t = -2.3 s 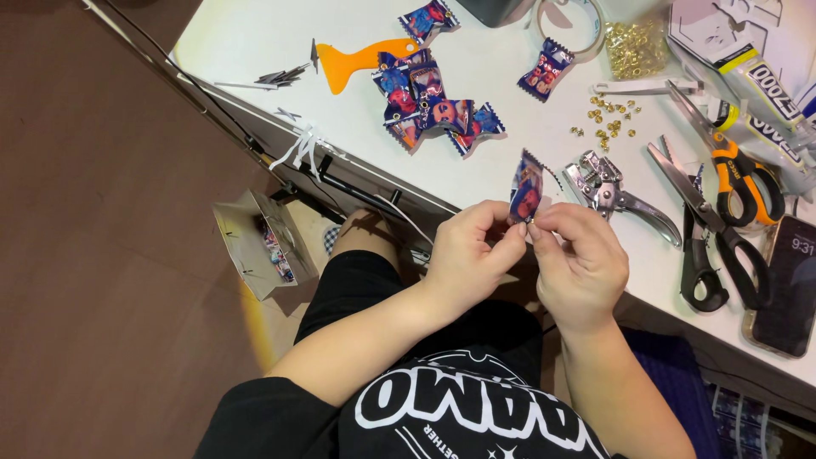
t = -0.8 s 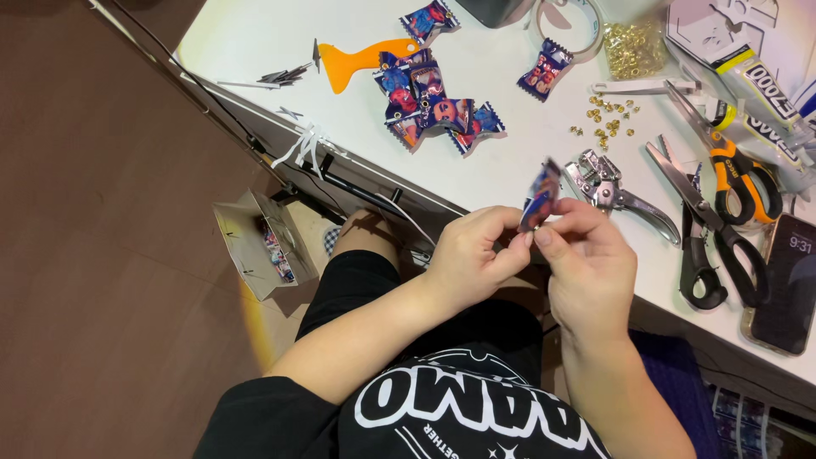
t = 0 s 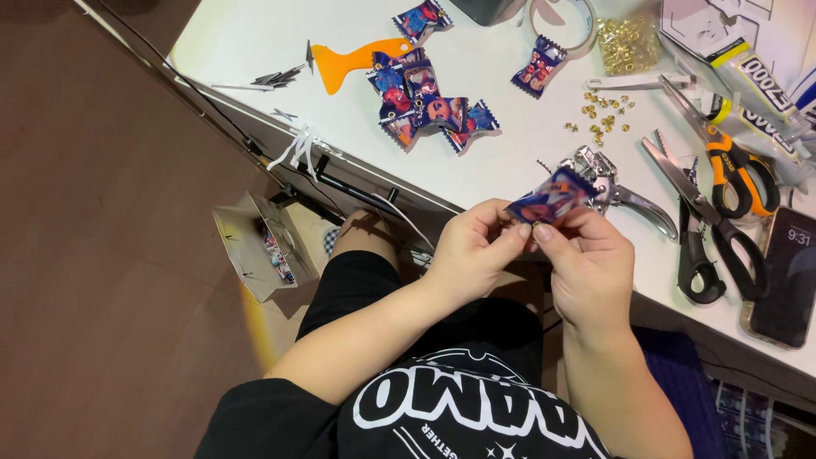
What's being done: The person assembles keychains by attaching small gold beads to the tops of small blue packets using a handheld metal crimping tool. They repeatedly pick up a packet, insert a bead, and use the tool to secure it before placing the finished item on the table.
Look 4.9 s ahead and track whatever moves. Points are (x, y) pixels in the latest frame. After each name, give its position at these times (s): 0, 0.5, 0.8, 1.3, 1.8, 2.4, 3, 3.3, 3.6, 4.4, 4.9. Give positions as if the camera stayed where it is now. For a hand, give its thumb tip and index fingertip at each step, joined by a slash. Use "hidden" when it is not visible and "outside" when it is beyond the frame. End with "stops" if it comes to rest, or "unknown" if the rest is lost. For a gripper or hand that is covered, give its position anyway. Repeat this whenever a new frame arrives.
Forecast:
small blue printed packet: (552, 199) (493, 190) (495, 189) (498, 178) (522, 202) (520, 204) (528, 201) (557, 186) (589, 205) (662, 243) (625, 233)
silver metal crimping pliers: (609, 191) (609, 191) (602, 197) (617, 249) (561, 311) (552, 305) (547, 304) (543, 280) (552, 279) (585, 303) (563, 287)
left hand: (530, 228)/(531, 227) (496, 202)/(521, 177) (490, 203)/(520, 177) (497, 189)/(516, 168) (517, 216)/(546, 193) (519, 223)/(543, 199) (522, 223)/(555, 199) (568, 330)/(582, 262) (570, 338)/(600, 258) (586, 387)/(570, 311) (576, 358)/(553, 322)
right hand: (534, 226)/(543, 222) (573, 225)/(629, 171) (574, 255)/(626, 181) (644, 322)/(594, 250) (644, 392)/(529, 326) (632, 385)/(527, 315) (601, 386)/(530, 329) (544, 356)/(558, 282) (505, 351)/(523, 284) (515, 349)/(520, 329) (508, 342)/(516, 316)

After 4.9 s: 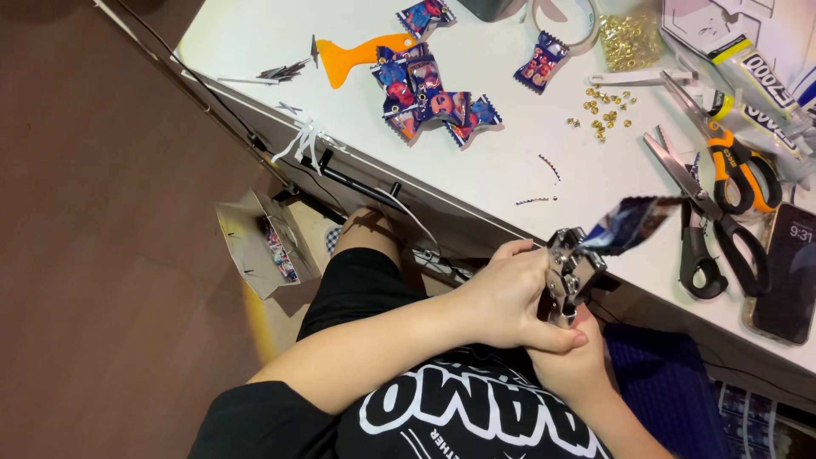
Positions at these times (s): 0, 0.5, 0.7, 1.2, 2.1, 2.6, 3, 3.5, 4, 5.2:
small blue printed packet: (630, 224) (614, 209) (589, 184) (550, 222) (469, 168) (431, 133) (397, 73) (411, 68) (423, 61) (418, 63)
small blue printed packet: (542, 61) (542, 61) (542, 61) (542, 61) (542, 61) (542, 61) (542, 61) (542, 61) (542, 61) (603, 163)
silver metal crimping pliers: (567, 278) (562, 276) (564, 263) (531, 324) (613, 213) (610, 185) (619, 173) stops
left hand: (580, 347)/(557, 313) (573, 340)/(551, 292) (573, 333)/(565, 275) (534, 238)/(567, 188) (439, 139)/(455, 141) (399, 132)/(398, 121) (373, 62)/(370, 64) (389, 58)/(393, 71) (408, 73)/(407, 60) (565, 168)/(587, 134)
right hand: (512, 334)/(520, 309) (513, 340)/(518, 308) (526, 342)/(531, 307) (594, 415)/(481, 326) (593, 281)/(648, 213) (588, 242)/(646, 188) (611, 216)/(653, 184) (620, 216)/(652, 191) (663, 250)/(668, 217) (634, 241)/(651, 223)

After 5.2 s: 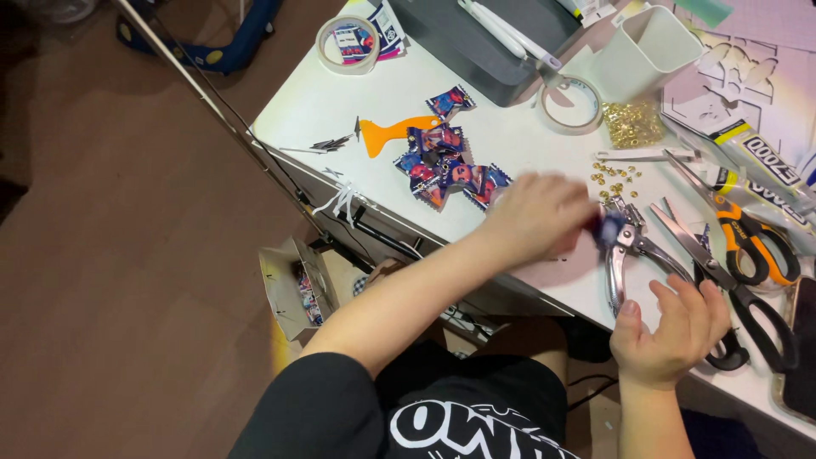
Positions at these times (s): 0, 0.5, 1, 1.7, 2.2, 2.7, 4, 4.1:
small blue printed packet: (607, 229) (566, 254) (554, 237) (568, 226) (573, 225) (553, 235) (538, 204) (537, 205)
left hand: (573, 233)/(591, 204) (541, 263)/(563, 235) (533, 225)/(553, 200) (550, 252)/(557, 194) (559, 254)/(564, 201) (556, 244)/(561, 215) (542, 227)/(534, 184) (541, 228)/(538, 174)
right hand: (639, 304)/(657, 288) (565, 257)/(574, 242) (551, 261)/(550, 268) (566, 252)/(566, 257) (571, 250)/(571, 254) (563, 254)/(563, 257) (615, 294)/(665, 246) (623, 294)/(666, 248)

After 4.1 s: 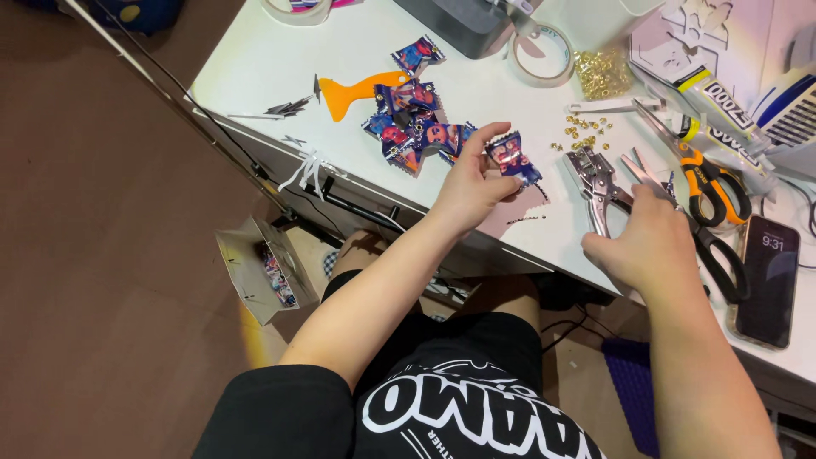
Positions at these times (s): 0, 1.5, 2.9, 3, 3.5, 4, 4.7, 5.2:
small blue printed packet: (513, 159) (553, 187) (578, 197) (574, 196) (570, 178) (523, 144) stops
silver metal crimping pliers: (600, 190) (588, 255) (564, 269) (564, 265) (580, 258) (592, 214) (589, 204) (589, 204)
left hand: (517, 184)/(511, 127) (545, 225)/(570, 164) (553, 232)/(550, 233) (553, 229)/(550, 230) (552, 207)/(551, 207) (520, 171)/(506, 182) (508, 163)/(496, 173) (509, 164)/(496, 173)
right hand: (597, 243)/(634, 195) (638, 322)/(570, 274) (526, 317)/(542, 276) (522, 316)/(540, 261) (568, 326)/(563, 259) (579, 259)/(609, 205) (620, 135)/(614, 126) (611, 121)/(603, 112)

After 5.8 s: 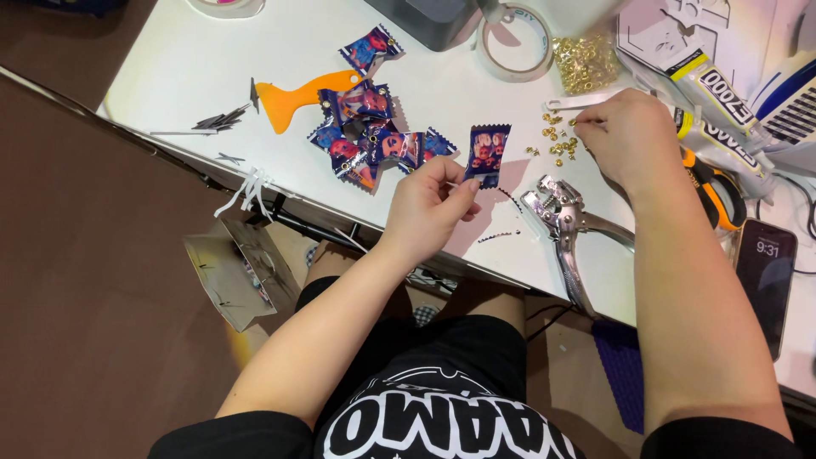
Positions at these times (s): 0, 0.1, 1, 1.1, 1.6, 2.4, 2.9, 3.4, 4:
right hand: (583, 125)/(578, 120) (583, 124)/(578, 123) (580, 134)/(567, 132) (588, 138)/(577, 131) (576, 150)/(568, 143) (595, 168)/(595, 149) (608, 130)/(602, 116) outside (604, 29)/(580, 22)

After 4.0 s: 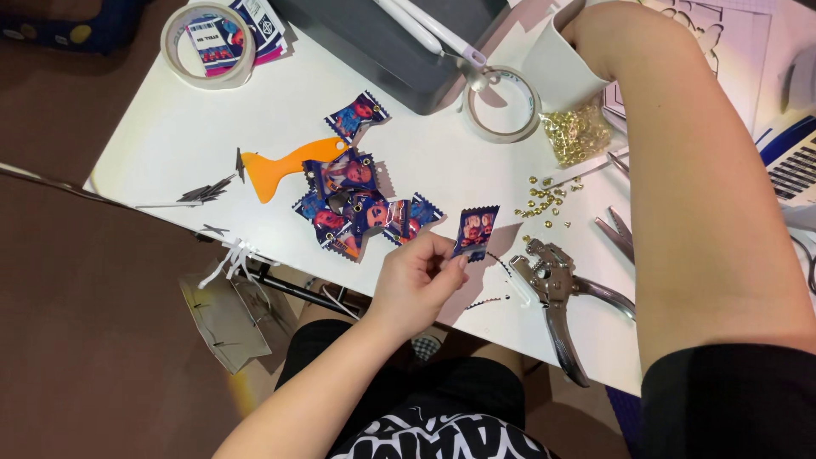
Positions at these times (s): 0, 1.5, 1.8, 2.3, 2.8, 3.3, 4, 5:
right hand: (590, 95)/(567, 84) (581, 209)/(570, 188) (593, 189)/(576, 186) (603, 209)/(589, 205) (596, 225)/(584, 219) (588, 216)/(579, 213) (576, 240)/(576, 236) (586, 264)/(580, 243)

